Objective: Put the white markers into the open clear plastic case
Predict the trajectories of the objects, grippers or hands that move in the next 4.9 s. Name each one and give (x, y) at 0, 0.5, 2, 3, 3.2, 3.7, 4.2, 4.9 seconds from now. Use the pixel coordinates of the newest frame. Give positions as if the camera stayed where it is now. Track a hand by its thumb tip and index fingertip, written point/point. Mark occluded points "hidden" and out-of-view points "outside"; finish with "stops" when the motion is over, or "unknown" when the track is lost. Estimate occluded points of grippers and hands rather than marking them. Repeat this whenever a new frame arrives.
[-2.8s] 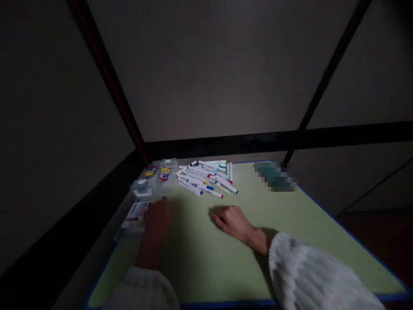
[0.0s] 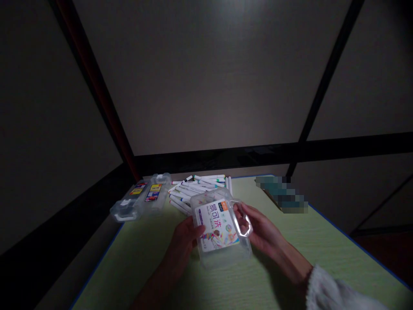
clear plastic marker case with white labels: (219, 227) (208, 214) (213, 238) (203, 212) (208, 217) (217, 227) (215, 226) (218, 233)
left hand: (207, 226)/(207, 216) (205, 225)/(201, 209) (197, 222)/(193, 214) (216, 254)/(217, 220) (204, 238)/(209, 213) (207, 226)/(201, 213) (206, 228)/(197, 214) (208, 231)/(201, 219)
right hand: (240, 204)/(234, 211) (228, 212)/(226, 201) (230, 218)/(226, 210) (220, 225)/(219, 205) (227, 215)/(224, 201) (237, 208)/(232, 201) (242, 205)/(232, 202) (243, 211)/(235, 224)

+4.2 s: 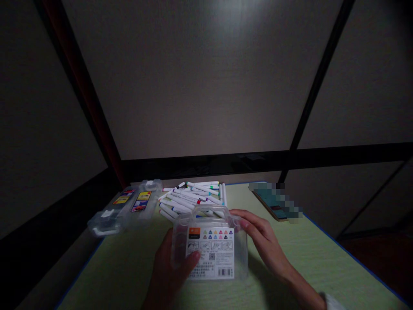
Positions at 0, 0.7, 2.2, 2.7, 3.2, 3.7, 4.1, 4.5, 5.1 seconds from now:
clear plastic marker case with white labels: (210, 247) (212, 253) (219, 263) (217, 264) (217, 263) (215, 258) (218, 236) stops
left hand: (200, 247)/(189, 229) (202, 251)/(194, 234) (190, 239)/(191, 244) (186, 237)/(185, 252) (185, 234)/(184, 250) (179, 229)/(186, 237) (201, 244)/(195, 228) (200, 245)/(185, 216) (197, 244)/(186, 214)
right hand: (239, 219)/(228, 215) (240, 226)/(232, 241) (231, 235)/(224, 214) (228, 238)/(223, 216) (227, 239)/(222, 218) (226, 236)/(224, 216) (235, 223)/(235, 207) (234, 223)/(234, 206) (244, 218)/(234, 206)

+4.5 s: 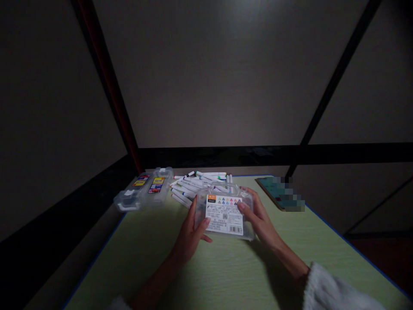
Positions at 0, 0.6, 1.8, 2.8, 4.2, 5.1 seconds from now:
clear plastic marker case with white labels: (225, 214) (225, 214) (231, 219) stops
right hand: (241, 202)/(241, 190) (250, 198)/(241, 190) (259, 195)/(249, 194) (260, 193)/(249, 195) (260, 193)/(247, 193) (253, 196)/(247, 193)

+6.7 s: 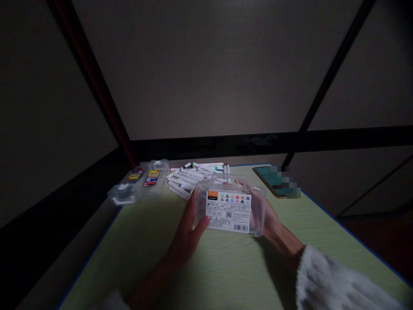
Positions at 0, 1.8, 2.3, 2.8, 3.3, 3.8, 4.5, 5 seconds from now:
clear plastic marker case with white labels: (229, 209) (234, 221) (230, 219) (229, 217) (225, 212) (217, 215) (225, 233) (225, 234)
left hand: (207, 216)/(195, 190) (196, 210)/(204, 200) (181, 205)/(205, 196) (204, 223)/(205, 193) (194, 223)/(199, 192) (184, 203)/(195, 191) (197, 216)/(205, 212) (194, 213)/(195, 210)
right hand: (243, 185)/(233, 180) (256, 181)/(254, 180) (260, 180)/(256, 181) (260, 182)/(257, 182) (257, 182)/(255, 181) (251, 189)/(253, 178) (255, 208)/(246, 192) (254, 211)/(246, 200)

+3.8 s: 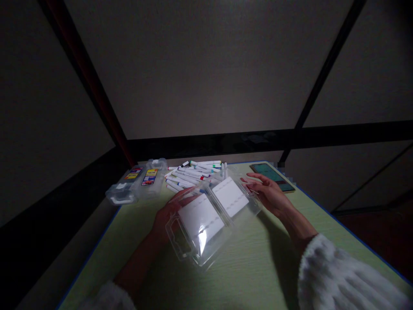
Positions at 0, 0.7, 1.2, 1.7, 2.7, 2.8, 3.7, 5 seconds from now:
clear plastic marker case with white labels: (215, 211) (223, 228) (224, 230) (224, 231) (224, 228) (223, 228) (223, 231) (224, 232)
left hand: (182, 201)/(193, 189) (196, 213)/(204, 209) (193, 211)/(193, 208) (187, 211)/(190, 210) (186, 210)/(188, 204) (187, 210)/(188, 205) (186, 211)/(189, 202) (191, 207)/(193, 200)
right hand: (248, 186)/(250, 174) (252, 204)/(244, 189) (252, 206)/(244, 196) (253, 207)/(244, 196) (250, 201)/(245, 192) (247, 200)/(244, 193) (243, 200)/(247, 205) (230, 201)/(230, 201)

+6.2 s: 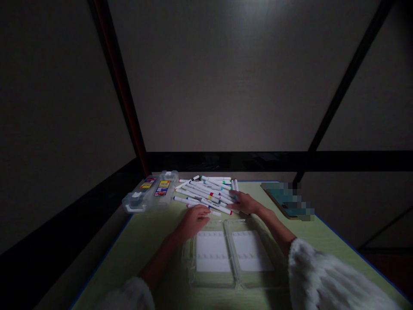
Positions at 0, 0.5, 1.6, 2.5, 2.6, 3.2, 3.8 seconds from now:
white marker with red ends: (236, 187) (237, 187) (232, 194) (222, 215) (222, 214) (235, 214) (239, 221)
left hand: (209, 219)/(212, 214) (205, 221)/(208, 218) (201, 210)/(200, 207) (200, 207)/(200, 204) (199, 207)/(200, 204) (210, 220)/(207, 217) (235, 262)/(228, 236)
right hand: (231, 201)/(231, 197) (237, 194)/(239, 192) (243, 208)/(244, 212) (236, 225)/(232, 224) (235, 225)/(234, 226) (247, 209)/(250, 211) (236, 215)/(236, 217)

